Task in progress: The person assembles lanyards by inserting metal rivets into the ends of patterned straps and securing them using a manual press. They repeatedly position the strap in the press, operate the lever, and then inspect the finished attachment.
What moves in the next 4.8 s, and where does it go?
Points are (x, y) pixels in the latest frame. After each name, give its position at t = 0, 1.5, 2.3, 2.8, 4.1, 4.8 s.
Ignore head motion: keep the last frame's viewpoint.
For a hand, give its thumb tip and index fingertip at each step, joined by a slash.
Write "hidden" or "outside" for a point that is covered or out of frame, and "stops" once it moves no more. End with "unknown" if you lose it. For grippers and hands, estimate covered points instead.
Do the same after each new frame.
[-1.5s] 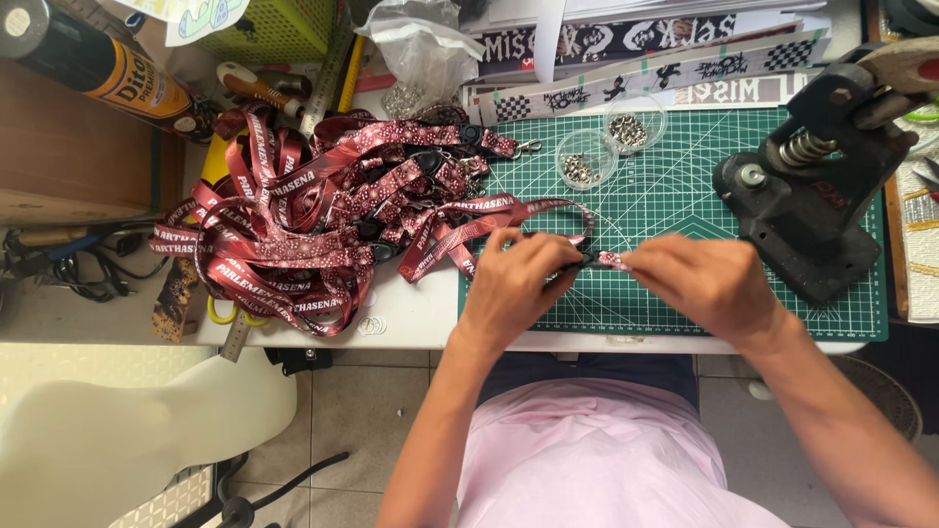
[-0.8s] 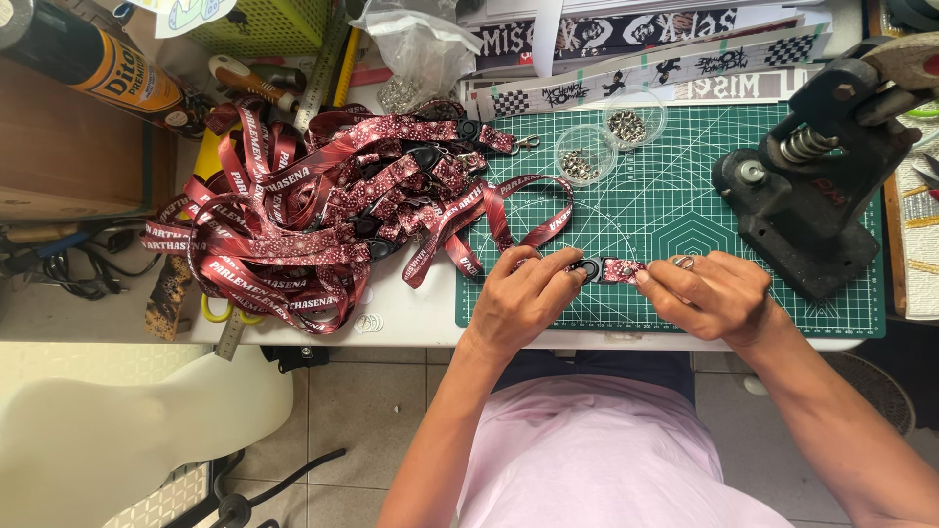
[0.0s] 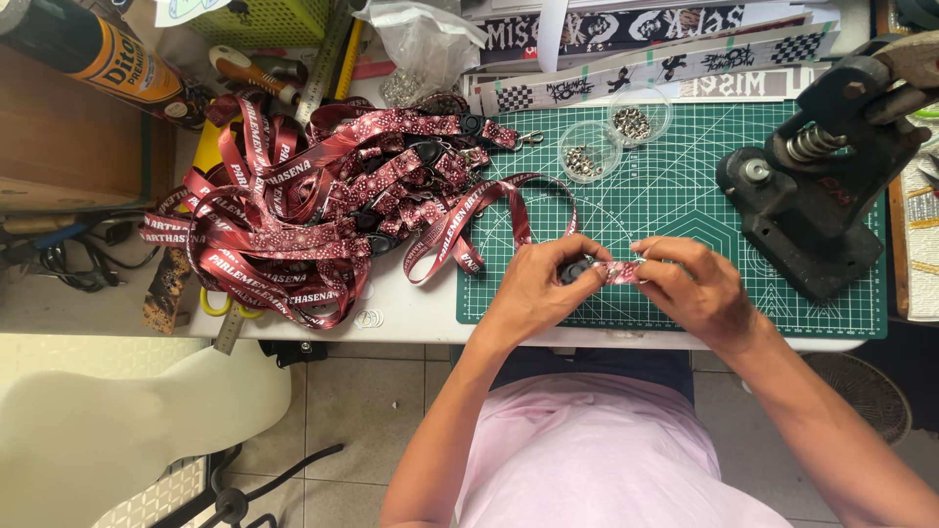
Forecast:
red patterned lanyard with black buckle: (555, 252) (554, 252) (547, 260) (540, 254) (533, 245) (533, 246)
left hand: (611, 274)/(606, 267) (605, 281)/(602, 265) (580, 286)/(589, 252) (556, 273)/(553, 244) (542, 258)/(538, 233) (538, 242)/(529, 251)
right hand: (630, 275)/(643, 267) (616, 276)/(613, 265) (626, 263)/(620, 267) (635, 255)/(631, 260) (633, 249)/(614, 239) (627, 248)/(624, 259)

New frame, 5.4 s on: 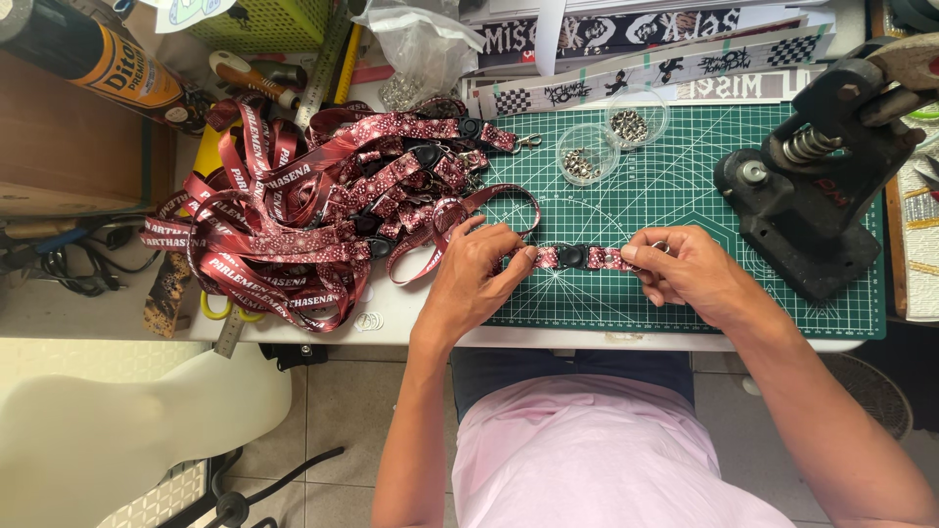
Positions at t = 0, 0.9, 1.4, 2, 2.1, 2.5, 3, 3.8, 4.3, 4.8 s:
red patterned lanyard with black buckle: (531, 252) (530, 253) (530, 253) (531, 247) (530, 247) (529, 248) (537, 246) (519, 238) (519, 240) (529, 239)
small silver rivet post: hidden hidden hidden hidden hidden hidden hidden hidden (625, 102) (618, 227)
left hand: (533, 251)/(523, 261) (535, 251)/(519, 261) (535, 252)/(522, 259) (535, 249)/(537, 239) (535, 251)/(538, 239) (520, 260)/(521, 235) (543, 264)/(532, 238) (536, 246)/(528, 228) (540, 248)/(531, 229) (556, 250)/(547, 229)
right hand: (627, 249)/(630, 270) (626, 252)/(625, 274) (627, 252)/(623, 270) (631, 249)/(618, 249) (633, 248)/(620, 247) (636, 249)/(623, 234) (652, 239)/(646, 211) (625, 128)/(619, 121) (622, 105)/(623, 95) (624, 231)/(619, 221)

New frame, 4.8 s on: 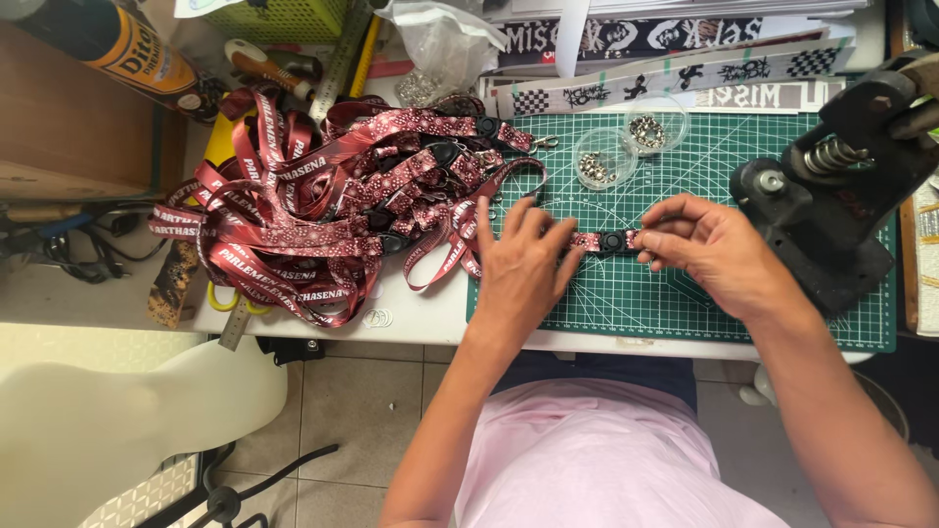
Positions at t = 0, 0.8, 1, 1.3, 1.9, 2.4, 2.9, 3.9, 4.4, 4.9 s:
red patterned lanyard with black buckle: (550, 239) (565, 245) (567, 249) (566, 251) (567, 254) (567, 254) (568, 251) (554, 241) stops
small silver rivet post: (641, 232) (614, 247) (603, 251) (602, 249) (598, 252) (599, 249) (607, 247) hidden hidden hidden
left hand: (578, 252)/(570, 230) (593, 252)/(592, 238) (596, 254)/(594, 241) (598, 253)/(596, 240) (596, 255)/(598, 242) (596, 254)/(592, 245) (601, 248)/(605, 236) (591, 244)/(591, 231) (591, 236)/(587, 224) (590, 236)/(586, 223)
right hand: (648, 236)/(642, 226) (630, 255)/(617, 245) (619, 264)/(611, 250) (610, 260)/(607, 246) (602, 259)/(602, 228) (604, 256)/(604, 242) (613, 250)/(616, 241) (632, 215)/(630, 195) (619, 154)/(619, 158) (623, 151)/(620, 157)

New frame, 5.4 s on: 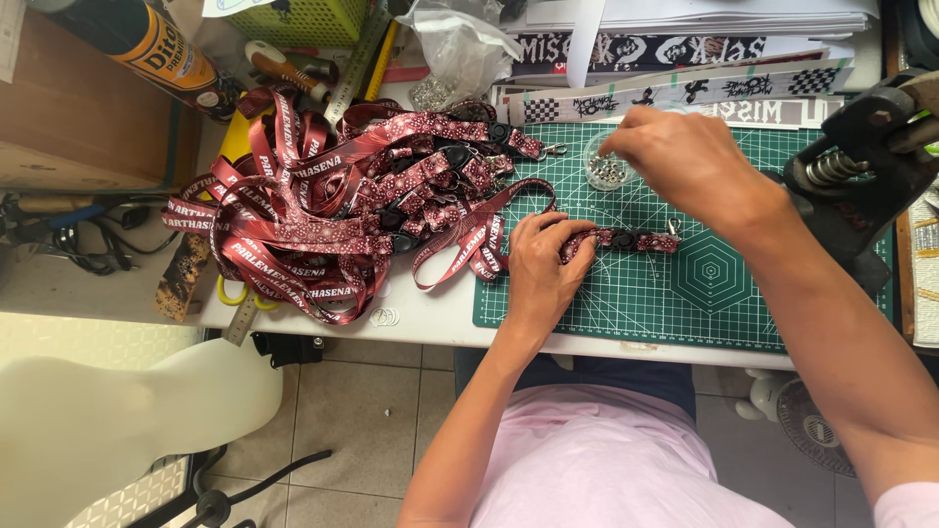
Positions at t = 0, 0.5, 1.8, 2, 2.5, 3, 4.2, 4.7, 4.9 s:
red patterned lanyard with black buckle: (558, 242) (562, 247) (540, 267) (541, 266) (540, 268) (557, 269) (567, 260) stops
small silver rivet cap: (602, 154) (641, 206) (620, 277) (620, 279) (619, 285) (650, 293) (655, 264) (658, 271) (683, 264)
left hand: (592, 241)/(590, 227) (601, 248)/(597, 234) (611, 292)/(620, 285) (610, 293)/(620, 285) (606, 295)/(619, 288) (640, 296)/(648, 283) (658, 267)/(642, 264) (660, 271)/(650, 272) (677, 264)/(665, 259)
right hand: (621, 159)/(607, 153) (651, 205)/(637, 208) (624, 278)/(624, 286) (624, 280)/(628, 291) (623, 285)/(626, 292) (657, 296)/(648, 283) (659, 269)/(646, 270) (663, 276)/(649, 280) (693, 267)/(675, 269)

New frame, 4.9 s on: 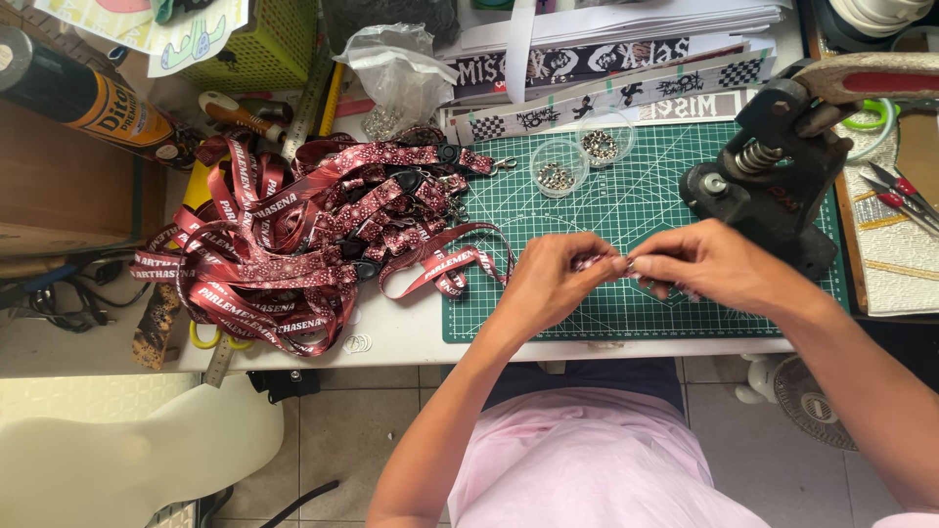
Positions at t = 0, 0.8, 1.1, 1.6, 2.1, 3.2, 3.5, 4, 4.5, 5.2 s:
red patterned lanyard with black buckle: (521, 270) (537, 241) (563, 224) (580, 233) (576, 238) (517, 247) (522, 247) (551, 253) (558, 258) (561, 258)
hand press lever with red stripe: (877, 78) (877, 78) (877, 78) (877, 78) (877, 78) (877, 78) (877, 78) (877, 78) outside outside
left hand: (618, 265)/(610, 261) (669, 186)/(657, 182) (718, 122)/(707, 119) (714, 156)/(701, 151) (708, 172)/(695, 173) (724, 191)/(709, 180) (731, 189)/(712, 178) (736, 194)/(723, 179) stops
right hand: (639, 266)/(625, 269) (705, 233)/(711, 183) outside/(919, 174) (768, 148)/(734, 135) (764, 134)/(748, 119) (754, 142)/(734, 117) (768, 164)/(750, 137) (824, 161)/(826, 140) outside outside

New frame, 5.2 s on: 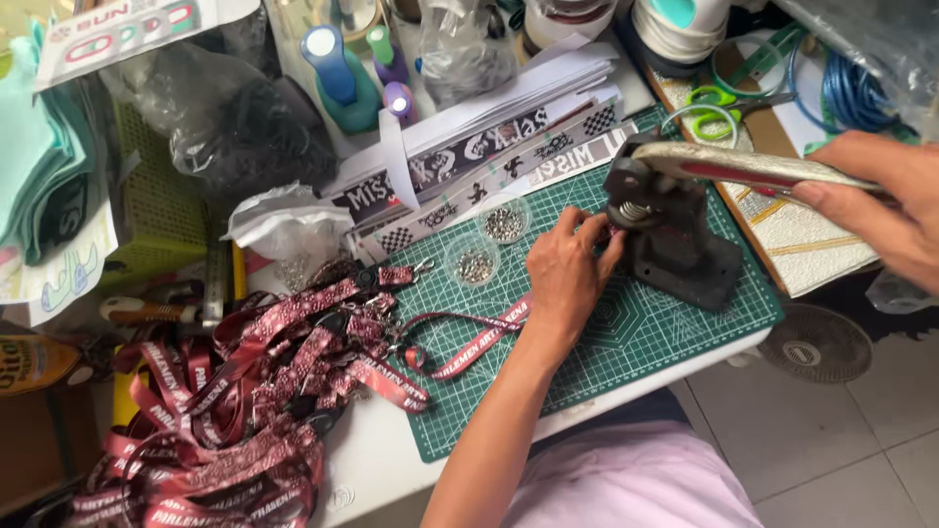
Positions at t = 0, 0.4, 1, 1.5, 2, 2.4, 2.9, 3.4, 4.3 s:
hand press lever with red stripe: (785, 172) (756, 205) (728, 214) (747, 159) (755, 115) stops
left hand: (617, 231)/(604, 220) (623, 246)/(611, 209) outside/(911, 230) (905, 192)/(919, 146) (586, 236)/(577, 216) (599, 243)/(595, 229) (595, 243)/(590, 233) (587, 250)/(584, 231) (574, 258)/(578, 256)
right hand: (800, 195)/(790, 185) (817, 210)/(822, 229) (812, 239)/(814, 252) (795, 176)/(817, 169) (797, 194)/(802, 183) (653, 206)/(646, 199) (644, 210)/(641, 210) (663, 198)/(665, 191) (594, 199)/(573, 190)

